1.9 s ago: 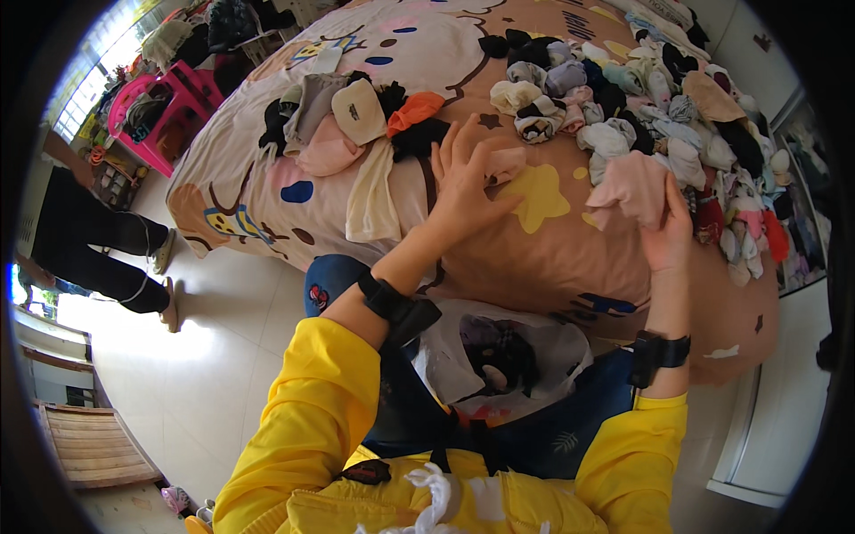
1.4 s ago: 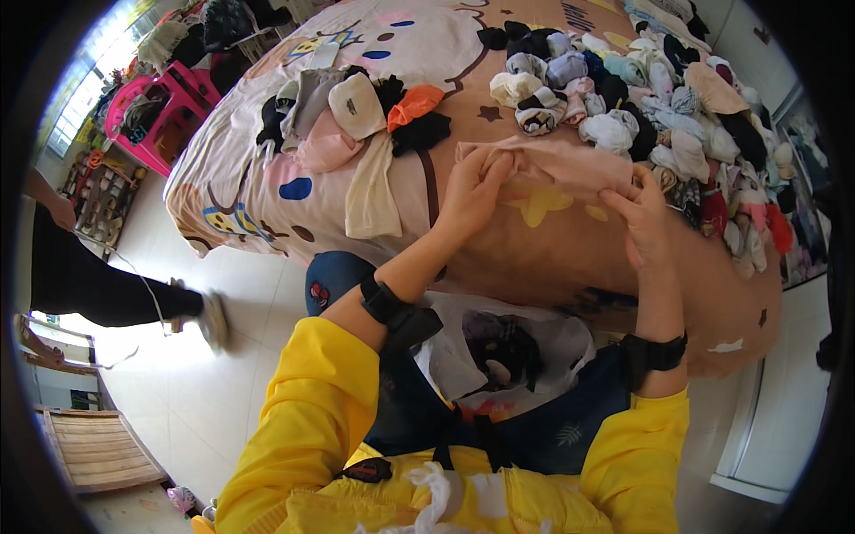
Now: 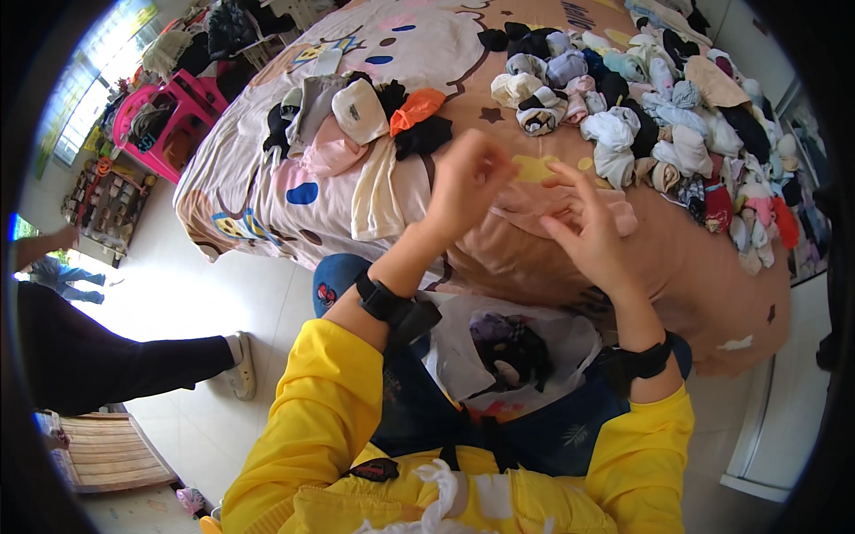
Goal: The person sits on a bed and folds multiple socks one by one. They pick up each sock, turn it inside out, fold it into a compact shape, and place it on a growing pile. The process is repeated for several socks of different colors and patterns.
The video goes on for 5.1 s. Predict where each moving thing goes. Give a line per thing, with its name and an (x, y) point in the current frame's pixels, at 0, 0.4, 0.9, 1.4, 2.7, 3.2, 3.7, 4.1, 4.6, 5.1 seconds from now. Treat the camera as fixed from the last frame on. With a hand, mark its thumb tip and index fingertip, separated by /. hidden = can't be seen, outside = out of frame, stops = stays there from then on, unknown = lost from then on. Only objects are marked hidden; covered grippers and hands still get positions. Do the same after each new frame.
pale pink sock: (561, 207) (567, 206) (596, 212) (596, 212) (596, 212) (585, 206) (573, 199) (564, 194) (558, 195) (551, 205)
pale pink sock: hidden (480, 152) (504, 179) (574, 179) (569, 153) (559, 210) (555, 213) (567, 179) (571, 187) (553, 197)
left hand: (507, 163)/(494, 154) (477, 170)/(472, 143) (548, 238)/(561, 218) (538, 194)/(536, 164) (486, 143)/(488, 133) (503, 177)/(497, 179) (508, 204)/(504, 181) (494, 179)/(492, 161) (463, 169)/(467, 178) (480, 168)/(470, 159)
right hand: (547, 219)/(550, 177) (537, 224)/(533, 209) (536, 216)/(543, 167) (618, 182)/(613, 147) (654, 187)/(657, 167) (621, 206)/(620, 212) (613, 212)/(602, 178) (637, 203)/(640, 194) (665, 216)/(663, 227) (617, 209)/(615, 205)

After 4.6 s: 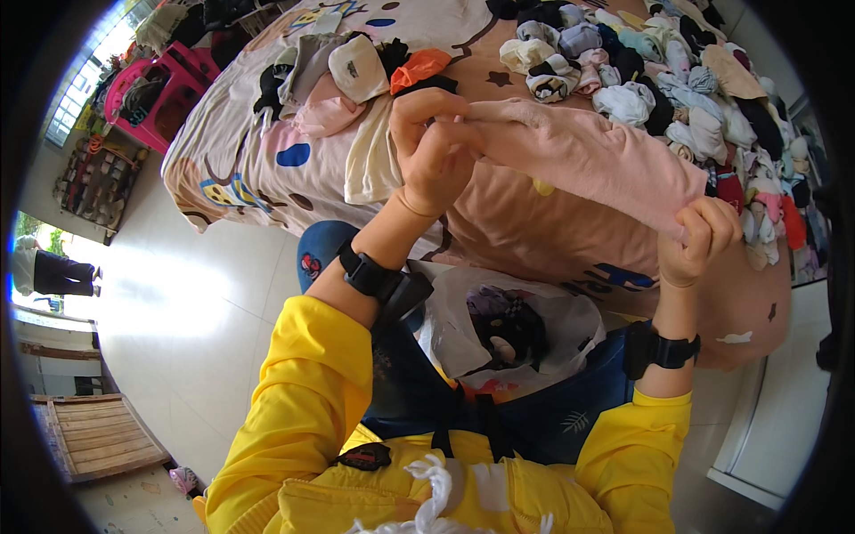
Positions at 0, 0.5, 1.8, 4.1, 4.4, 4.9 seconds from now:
pale pink sock: (581, 158) (562, 174) hidden (555, 183) (558, 179) (571, 181)
pale pink sock: (588, 155) (562, 167) (545, 154) (549, 170) (554, 169) (574, 172)
left hand: (470, 129)/(475, 137) (485, 133)/(475, 123) (567, 191)/(570, 194) (496, 137)/(490, 122) (488, 129)/(487, 131) (485, 118)/(497, 123)
right hand: (682, 197)/(681, 208) (629, 186)/(625, 182) (574, 206)/(588, 185) (614, 192)/(620, 200) (632, 183)/(628, 181) (672, 173)/(659, 156)

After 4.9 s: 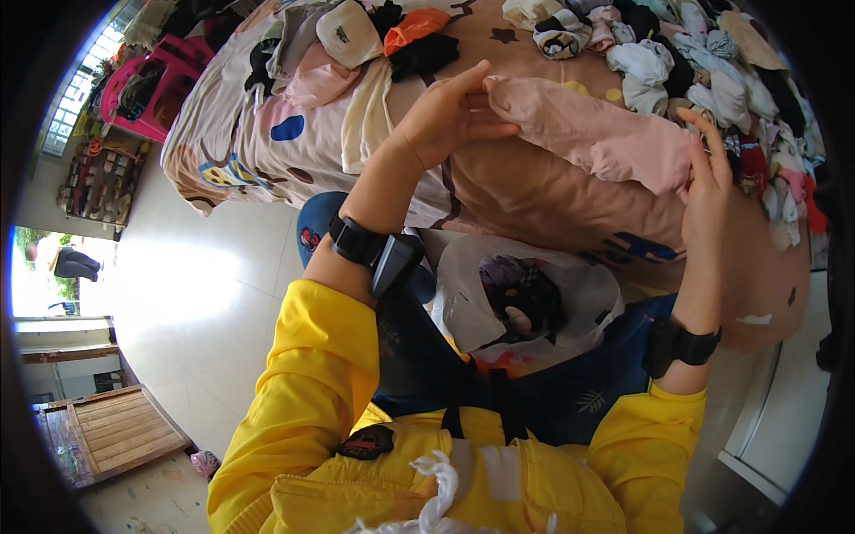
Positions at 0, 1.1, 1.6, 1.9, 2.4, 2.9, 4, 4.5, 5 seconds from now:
pale pink sock: (588, 142) (574, 116) stops
pale pink sock: (590, 132) (610, 136) (639, 173) (660, 200) (646, 179) (620, 204) (499, 130) (488, 159) (483, 165)
left hand: (489, 75)/(504, 81) (650, 260)/(648, 240) (649, 316)/(655, 297) (625, 378)/(640, 360) (556, 123)/(537, 106) (583, 145)/(575, 138) (583, 212)/(556, 180) (427, 209)/(416, 202) (500, 243)/(481, 236)
right hand: (696, 138)/(681, 119) (671, 170)/(660, 127) (625, 181)/(621, 133) (616, 162)/(610, 112) (614, 167)/(615, 133) (584, 188)/(577, 161) (569, 195)/(569, 189) (574, 206)/(582, 203) (509, 238)/(520, 212)

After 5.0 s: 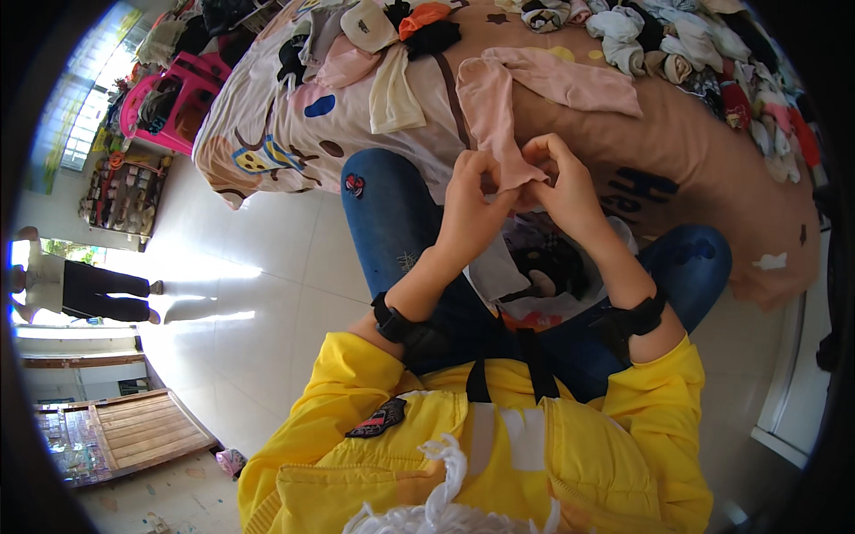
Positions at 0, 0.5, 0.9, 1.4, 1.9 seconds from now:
pale pink sock: (490, 117) (504, 150) (487, 171) (495, 174) (515, 176)
left hand: (513, 183)/(496, 177) (532, 196)/(523, 190) (494, 180)/(480, 160) (490, 180)/(482, 181) (507, 181)/(495, 190)
right hand: (521, 178)/(528, 155) (536, 171)/(552, 175) (497, 211)/(522, 203) (510, 205)/(510, 198) (526, 179)/(543, 184)

